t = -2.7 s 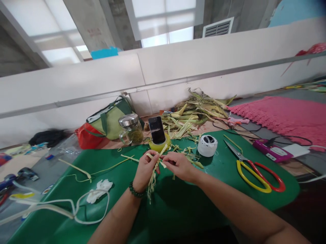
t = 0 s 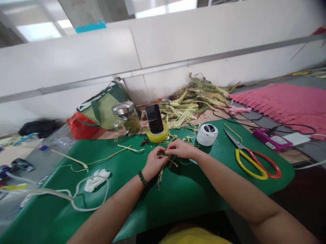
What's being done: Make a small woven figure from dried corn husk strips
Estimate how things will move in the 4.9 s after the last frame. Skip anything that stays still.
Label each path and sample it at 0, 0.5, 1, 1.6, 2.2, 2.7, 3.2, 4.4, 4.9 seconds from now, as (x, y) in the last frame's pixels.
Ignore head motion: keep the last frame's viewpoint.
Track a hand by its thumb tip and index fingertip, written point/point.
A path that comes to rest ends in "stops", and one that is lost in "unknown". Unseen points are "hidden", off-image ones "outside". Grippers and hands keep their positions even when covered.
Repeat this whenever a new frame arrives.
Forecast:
woven corn husk figure: (163, 168) (163, 166) (163, 166) (160, 169) (160, 169) (161, 169) (163, 168) (171, 167) (162, 164)
left hand: (170, 156)/(167, 153) (168, 154)/(165, 156) (168, 153)/(167, 158) (169, 155)/(168, 161) (168, 159)/(164, 159) (164, 155)/(165, 159) (165, 154)/(165, 158) (167, 157)/(164, 160) (162, 152)/(159, 156)
right hand: (166, 152)/(169, 156) (169, 160)/(169, 158) (171, 161)/(174, 164) (164, 152)/(167, 152) (169, 158)/(167, 158) (168, 153)/(165, 157) (169, 152)/(166, 154) (173, 149)/(172, 152) (166, 147)/(169, 147)

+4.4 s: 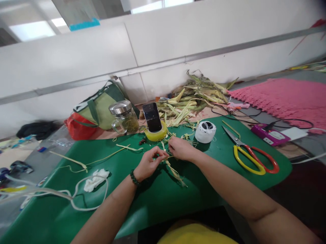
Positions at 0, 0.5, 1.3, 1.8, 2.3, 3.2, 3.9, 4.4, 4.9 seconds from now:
woven corn husk figure: (169, 165) (161, 163) (162, 161) (159, 162) (159, 162) (159, 165) (157, 169) (155, 167) (156, 166)
left hand: (166, 155)/(162, 159) (161, 150)/(157, 154) (160, 147)/(157, 151) (160, 149)/(159, 153) (161, 149)/(160, 154) (161, 151)/(161, 155) (163, 150)/(161, 156) (159, 148)/(157, 152) (160, 154)/(155, 153)
right hand: (172, 147)/(171, 150) (164, 145)/(167, 146) (164, 148)/(165, 151) (170, 151)/(166, 146) (171, 134)/(171, 134) (166, 153)/(167, 157) (161, 154)/(160, 150) (160, 154)/(159, 157) (162, 150)/(162, 153)

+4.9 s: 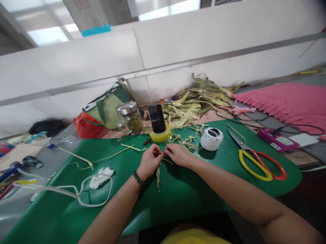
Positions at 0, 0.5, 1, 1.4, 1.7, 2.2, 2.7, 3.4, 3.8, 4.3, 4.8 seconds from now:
woven corn husk figure: (159, 167) (161, 166) (160, 170) (159, 171) (155, 172) (158, 164) (166, 163) (166, 159) (167, 156) (166, 159) (165, 161)
left hand: (164, 154)/(160, 153) (161, 155)/(163, 149) (161, 156)/(163, 151) (161, 157)/(164, 158) (167, 157)/(164, 159) (156, 151)/(157, 156) (157, 148)/(157, 154) (163, 151)/(165, 158) (161, 145)/(167, 149) (166, 153)/(165, 152) (166, 157)/(168, 159)
right hand: (166, 151)/(166, 154) (165, 151)/(165, 154) (166, 152)/(166, 155) (166, 153)/(166, 157) (166, 153)/(165, 156) (165, 157)/(164, 159) (169, 155)/(166, 159) (164, 149)/(167, 155) (167, 143)/(166, 148) (164, 147)/(165, 152) (164, 151)/(170, 154)

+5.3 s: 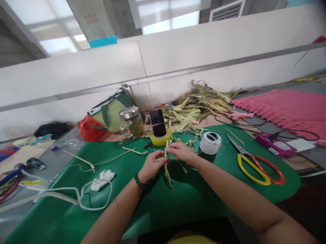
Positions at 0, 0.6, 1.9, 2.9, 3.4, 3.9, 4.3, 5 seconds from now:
woven corn husk figure: (166, 163) (166, 162) (167, 168) (163, 171) (166, 174) (165, 173) (173, 172) (174, 168)
left hand: (169, 159)/(167, 157) (168, 155)/(165, 153) (164, 159)/(165, 156) (165, 156)/(165, 162) (167, 164)/(166, 160) (167, 164)/(172, 163) (170, 165)/(172, 164) (169, 161)/(170, 165)
right hand: (164, 148)/(168, 154) (165, 150)/(167, 156) (168, 159)/(166, 157) (167, 163)/(167, 163) (170, 159)/(170, 162) (171, 156)/(172, 157) (168, 153)/(170, 154) (221, 146)/(217, 144)

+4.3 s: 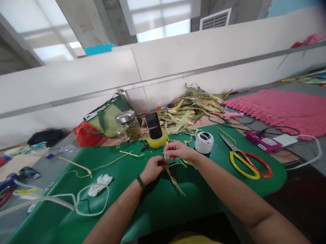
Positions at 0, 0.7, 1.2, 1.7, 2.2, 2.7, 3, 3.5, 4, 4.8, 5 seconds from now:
woven corn husk figure: (170, 172) (170, 169) (170, 162) (172, 166) (171, 166) (170, 164) (171, 163) (171, 163) (171, 161) (168, 166) (168, 166)
scissors with red and yellow handles: (241, 157) (241, 157) (244, 159) (264, 202) (212, 208) (196, 202) (192, 200) (192, 200) (188, 197) hidden hidden
left hand: (167, 166)/(169, 165) (166, 163)/(167, 166) (164, 161)/(165, 164) (167, 161)/(165, 167) (166, 160)/(164, 165) (166, 160)/(164, 165) (167, 160)/(164, 165) (167, 159)/(163, 164) (168, 161)/(164, 167) (159, 155)/(157, 160) (146, 144)/(146, 151)
right hand: (163, 154)/(166, 155) (213, 145)/(210, 143) (252, 168)/(250, 153) (254, 207)/(242, 198) (210, 208)/(199, 211) (187, 187)/(184, 203) (185, 185)/(178, 199) (184, 185)/(178, 198) (182, 182)/(178, 197) unknown

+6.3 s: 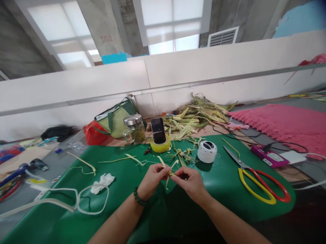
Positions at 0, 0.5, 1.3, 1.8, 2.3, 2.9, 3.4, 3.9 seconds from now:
woven corn husk figure: (170, 173) (174, 166) (162, 171) (159, 164) (160, 157) (165, 156) stops
left hand: (173, 167)/(171, 173) (178, 159)/(173, 169) (168, 168)/(169, 173) (163, 161)/(163, 163) (164, 157)/(161, 155) (168, 157)/(168, 159) (167, 154)/(166, 154) (167, 154)/(164, 155)
right hand: (170, 175)/(174, 179) (171, 169)/(175, 174) (184, 141)/(184, 134) (167, 155)/(166, 143) (171, 146)/(173, 150) (164, 152)/(167, 156) (165, 151)/(166, 154) (165, 153)/(166, 157)

